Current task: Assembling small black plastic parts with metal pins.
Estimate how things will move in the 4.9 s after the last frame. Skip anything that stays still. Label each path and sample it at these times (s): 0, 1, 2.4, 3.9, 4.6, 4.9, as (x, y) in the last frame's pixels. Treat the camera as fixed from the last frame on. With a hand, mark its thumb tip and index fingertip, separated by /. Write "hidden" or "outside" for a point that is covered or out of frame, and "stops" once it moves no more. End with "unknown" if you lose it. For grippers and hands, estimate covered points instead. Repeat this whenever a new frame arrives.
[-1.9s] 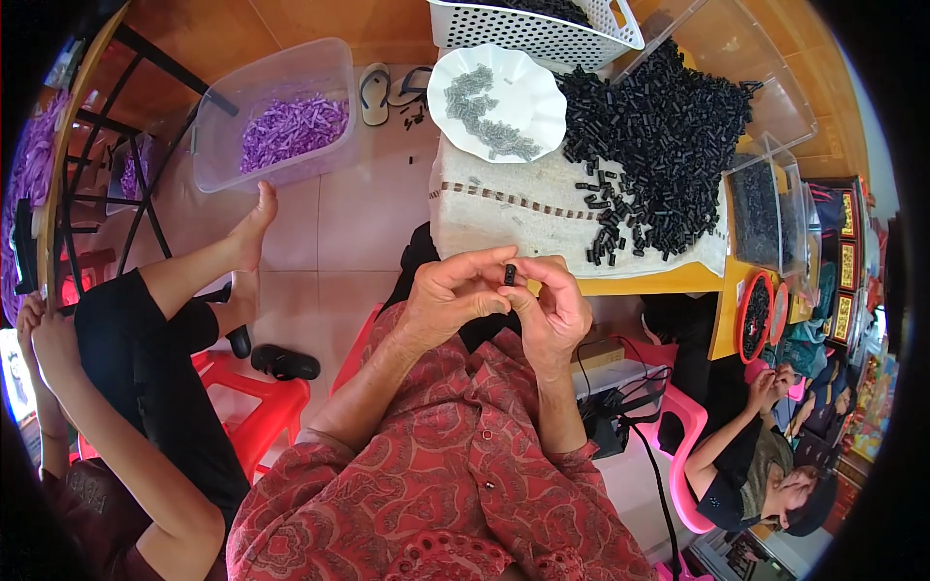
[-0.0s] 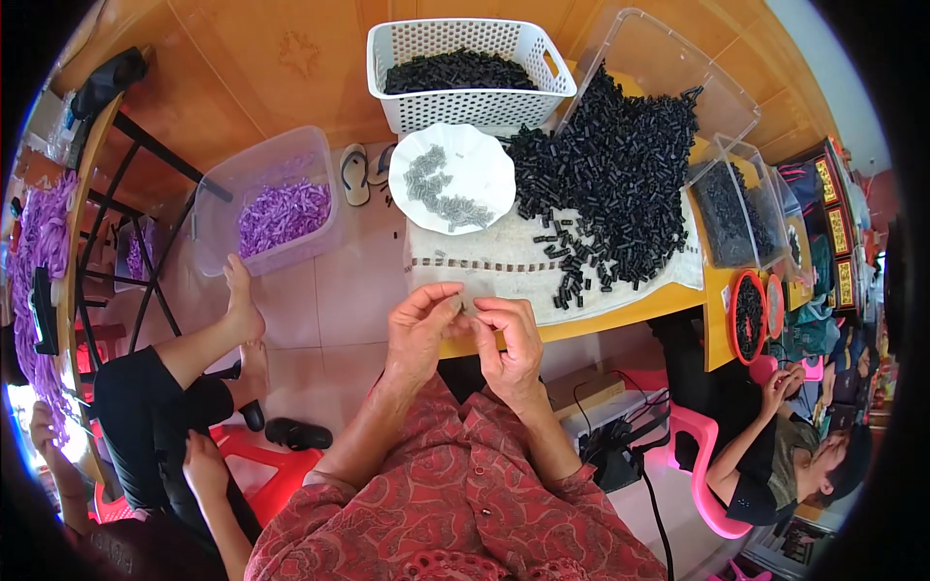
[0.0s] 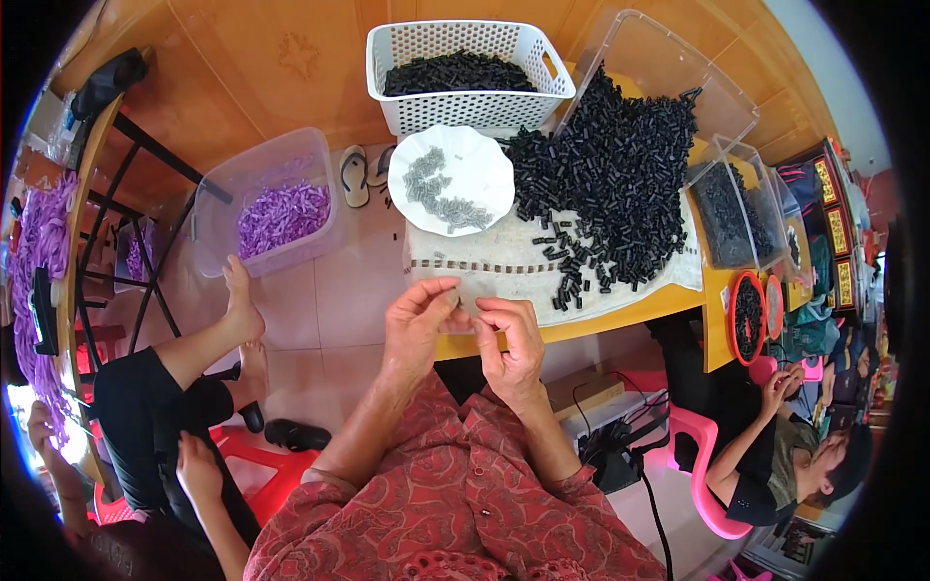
black plastic barrel part: hidden hidden (528, 283) (501, 296) (485, 312) (480, 313)
left hand: (450, 294)/(456, 283) (468, 215)/(466, 205) (467, 291)/(469, 283) (476, 304)/(484, 292) (475, 313)/(481, 295) (464, 313)/(476, 303)
right hand: (482, 322)/(486, 317) (574, 271)/(578, 266) (530, 288)/(535, 279) (503, 308)/(509, 289) (495, 316)/(491, 300) (490, 321)/(491, 310)

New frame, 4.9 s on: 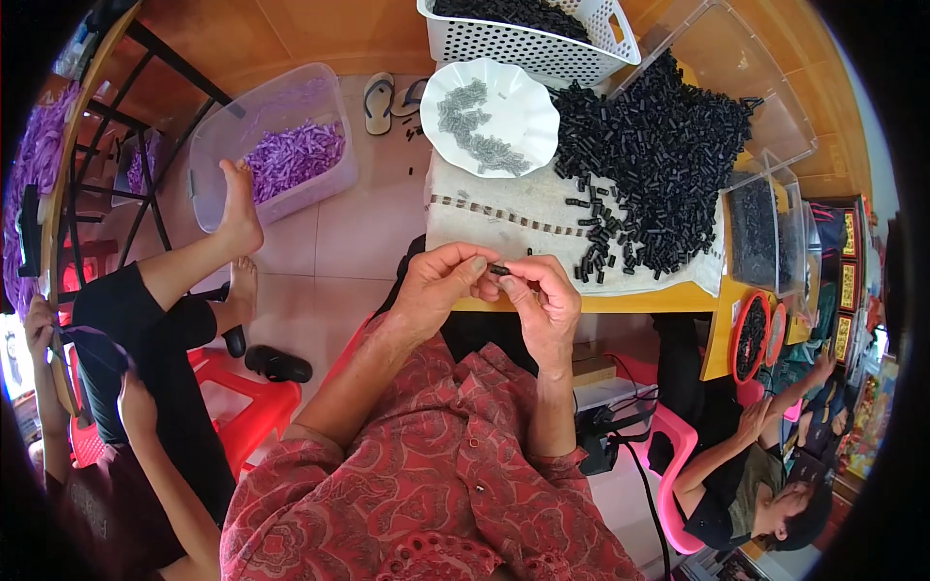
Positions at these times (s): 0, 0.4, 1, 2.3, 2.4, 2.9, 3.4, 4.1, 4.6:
black plastic barrel part: (497, 269) (487, 280) (467, 264) (468, 266) stops
left hand: (480, 266)/(494, 257) (476, 276)/(488, 267) (453, 262)/(468, 248) (455, 269)/(466, 249) stops
right hand: (507, 280)/(511, 268) (492, 290)/(497, 281) (516, 245)/(517, 238) (479, 284)/(484, 280) (479, 284)/(485, 279) (483, 284)/(492, 278) (509, 278)/(513, 276) (546, 269)/(550, 262) (533, 264)/(538, 258)

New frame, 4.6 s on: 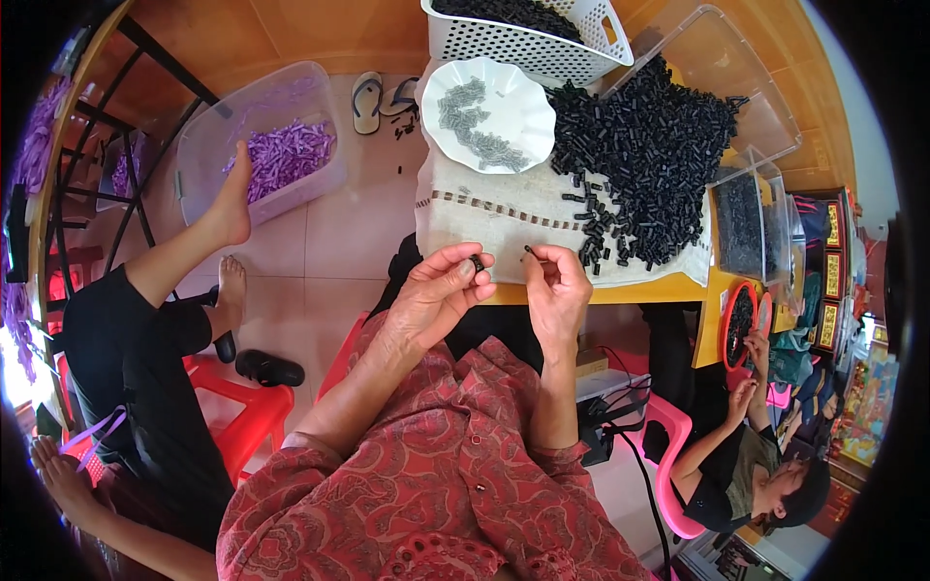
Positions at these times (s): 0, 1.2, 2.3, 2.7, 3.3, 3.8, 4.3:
black plastic barrel part: (477, 263) (481, 267) (487, 276) stops
small black plastic plunger: (529, 250) (484, 278) hidden hidden hidden hidden hidden
left hand: (464, 266)/(475, 246) (468, 269)/(479, 250) (477, 280)/(488, 263) stops
right hand: (532, 258)/(537, 252) (490, 287)/(496, 278) (492, 290)/(503, 288) (493, 294)/(505, 292) (493, 293)/(505, 294) (488, 291)/(499, 288) (488, 293)/(509, 278)

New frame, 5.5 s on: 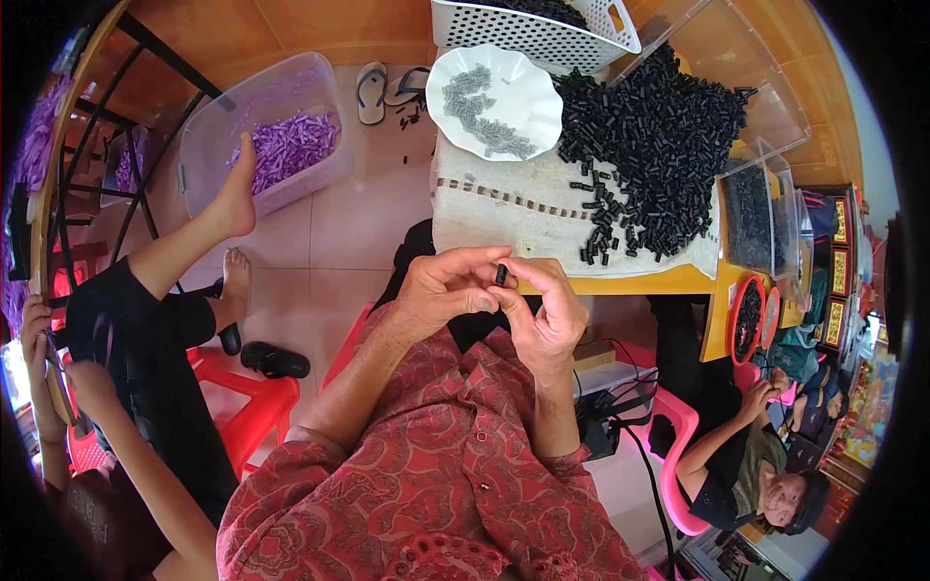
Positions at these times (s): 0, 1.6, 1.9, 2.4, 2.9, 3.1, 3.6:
left hand: (493, 300)/(503, 246) (484, 263)/(496, 240) (479, 262)/(489, 243) (484, 246)/(492, 240) (519, 19)/(518, 13) (526, 2)/outside (481, 191)/(479, 182)
right hand: (496, 285)/(516, 265) (499, 281)/(511, 257) (498, 277)/(509, 260) (508, 267)/(520, 262) (525, 261)/(532, 258) (530, 259)/(535, 255) (535, 252)/(540, 246)

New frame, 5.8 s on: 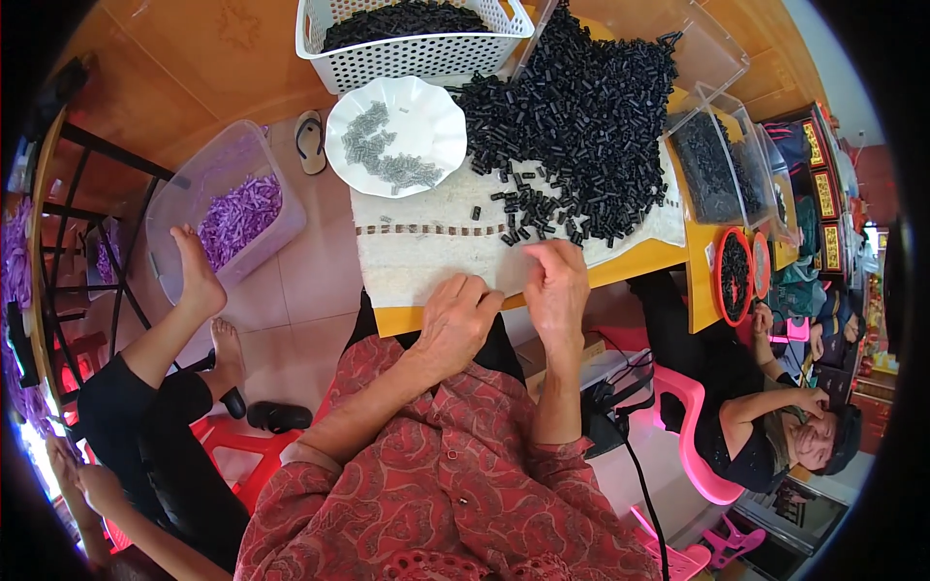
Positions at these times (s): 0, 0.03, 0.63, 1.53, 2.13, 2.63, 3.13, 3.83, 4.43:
black plastic barrel part: (475, 212) (475, 212) (478, 214) (424, 272) (415, 272) (415, 273) (419, 276) (427, 282) (429, 288)
left hand: (489, 308)/(497, 297) (488, 308)/(496, 298) (485, 320)/(493, 306) (419, 279)/(422, 261) (402, 279)/(413, 260) (396, 276)/(412, 259) (398, 276)/(417, 265) (417, 290)/(428, 270) (417, 293)/(431, 279)
right hand: (540, 265)/(535, 253) (535, 262)/(529, 250) (481, 224)/(488, 210) (441, 283)/(433, 265) (462, 202)/(459, 195) (469, 205)/(471, 200) (439, 277)/(433, 265) (444, 288)/(441, 277) (444, 292)/(445, 282)

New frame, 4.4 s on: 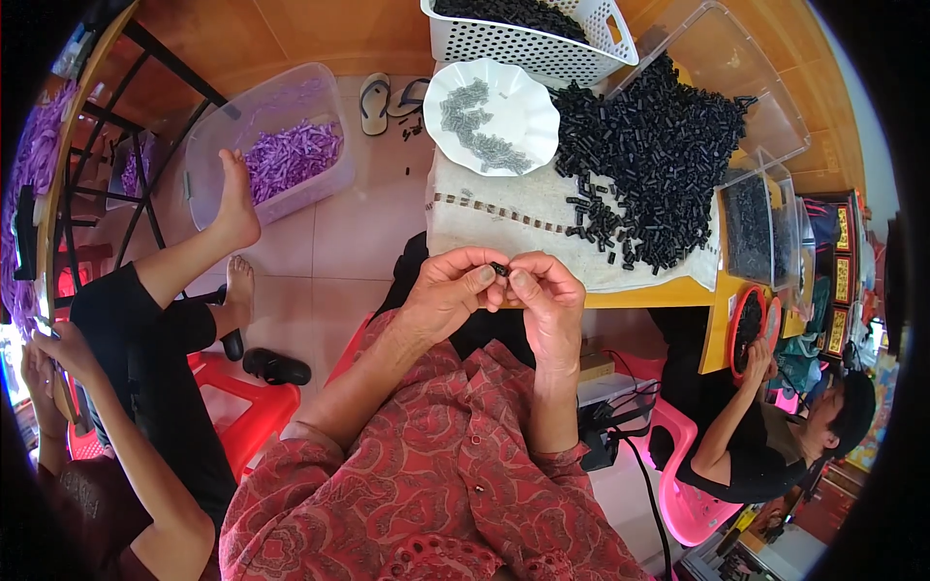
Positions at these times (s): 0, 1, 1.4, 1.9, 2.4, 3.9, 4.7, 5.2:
right hand: (516, 275)/(518, 267) (540, 276)/(544, 273) (576, 254)/(579, 249) (529, 229)/(532, 223) (591, 228)/(593, 210) (625, 210)/(622, 199) (615, 208)/(620, 206) (591, 231)/(598, 230)

